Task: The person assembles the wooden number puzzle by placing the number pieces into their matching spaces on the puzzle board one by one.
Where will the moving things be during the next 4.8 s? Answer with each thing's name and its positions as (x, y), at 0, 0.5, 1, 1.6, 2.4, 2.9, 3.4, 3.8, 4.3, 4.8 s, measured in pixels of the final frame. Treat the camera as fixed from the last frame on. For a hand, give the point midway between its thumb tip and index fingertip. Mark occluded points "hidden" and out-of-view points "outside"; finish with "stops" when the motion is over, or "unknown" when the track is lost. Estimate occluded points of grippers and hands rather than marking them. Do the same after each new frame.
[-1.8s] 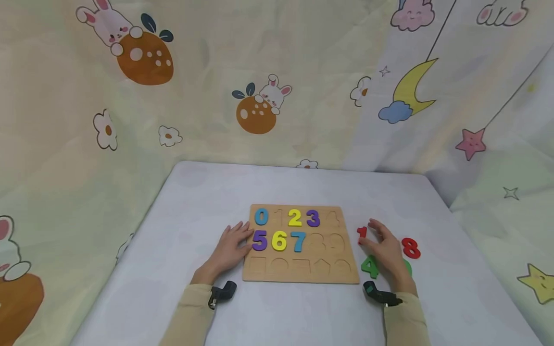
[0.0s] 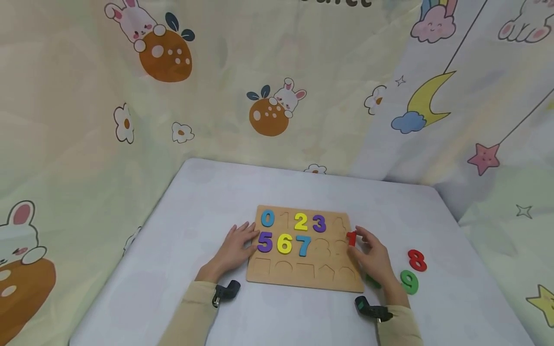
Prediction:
red wooden number 1: (352, 238) (341, 237) (329, 235) (316, 229) (302, 221) (293, 220) (287, 219) stops
right hand: (356, 238) (344, 237) (331, 236) (317, 230) (304, 222) (294, 220) (288, 219) stops

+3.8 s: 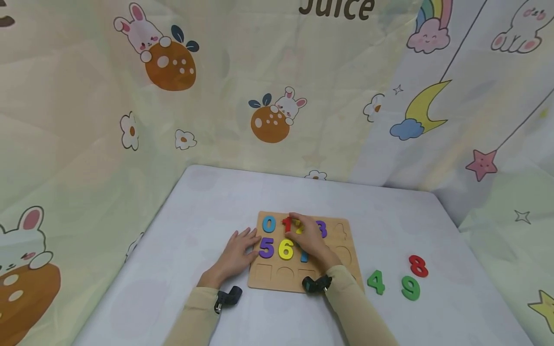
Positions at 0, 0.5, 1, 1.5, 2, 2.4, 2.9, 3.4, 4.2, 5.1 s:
right hand: (289, 224) (288, 224) (292, 222) (302, 222) (313, 225) (325, 233) (340, 238) (355, 245) (374, 256) (375, 274)

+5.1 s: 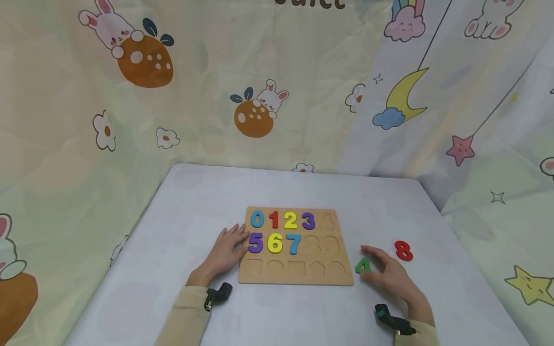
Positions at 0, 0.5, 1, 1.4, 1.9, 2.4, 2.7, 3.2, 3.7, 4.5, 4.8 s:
green wooden number 4: (364, 266) (364, 264) (364, 261) (363, 257) (361, 254) (358, 249) (356, 242) (345, 235) (338, 229) (333, 224) (333, 222)
right hand: (362, 262) (364, 265) (365, 263) (366, 260) (366, 256) (362, 248) (360, 241) (350, 236) (342, 229) (337, 224) (337, 222)

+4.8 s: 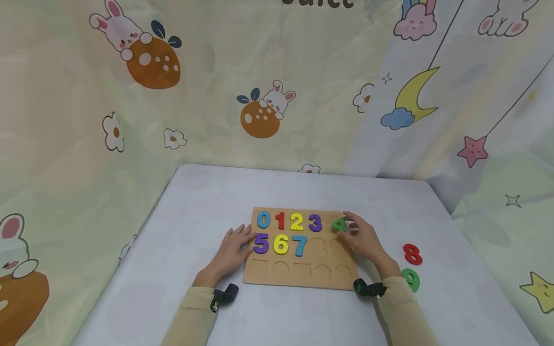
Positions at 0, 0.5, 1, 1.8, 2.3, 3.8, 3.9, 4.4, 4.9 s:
right hand: (344, 224) (340, 223) (339, 225) (342, 225) (346, 234) (384, 230) (389, 230) (421, 239) (425, 246)

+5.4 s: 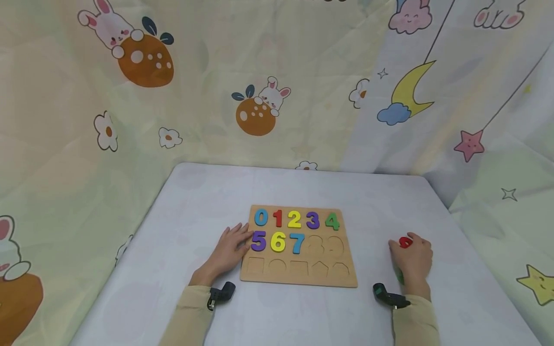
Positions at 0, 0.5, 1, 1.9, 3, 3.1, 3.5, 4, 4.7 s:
red wooden number 8: (405, 244) (400, 238) (395, 237) (364, 231) (334, 239) (332, 239) (324, 242) (318, 244) (316, 244)
right hand: (408, 240) (403, 236) (400, 236) (367, 230) (333, 238) (332, 238) (324, 241) (318, 244) (316, 245)

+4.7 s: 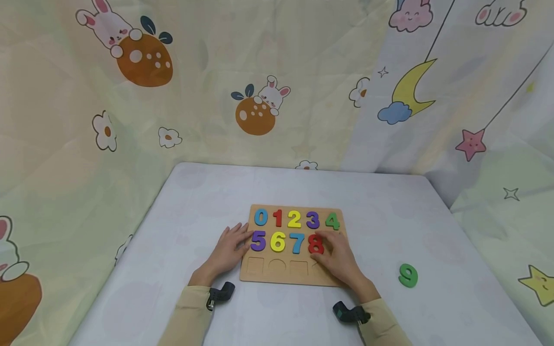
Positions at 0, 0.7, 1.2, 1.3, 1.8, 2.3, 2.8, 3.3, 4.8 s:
green wooden number 9: (408, 275) (408, 275) (408, 275) (408, 275) (408, 275) (408, 275) (408, 275) (407, 275) (376, 260)
right hand: (315, 245) (316, 243) (325, 238) (332, 235) (361, 232) (384, 241) (405, 263) (412, 275) (379, 260)

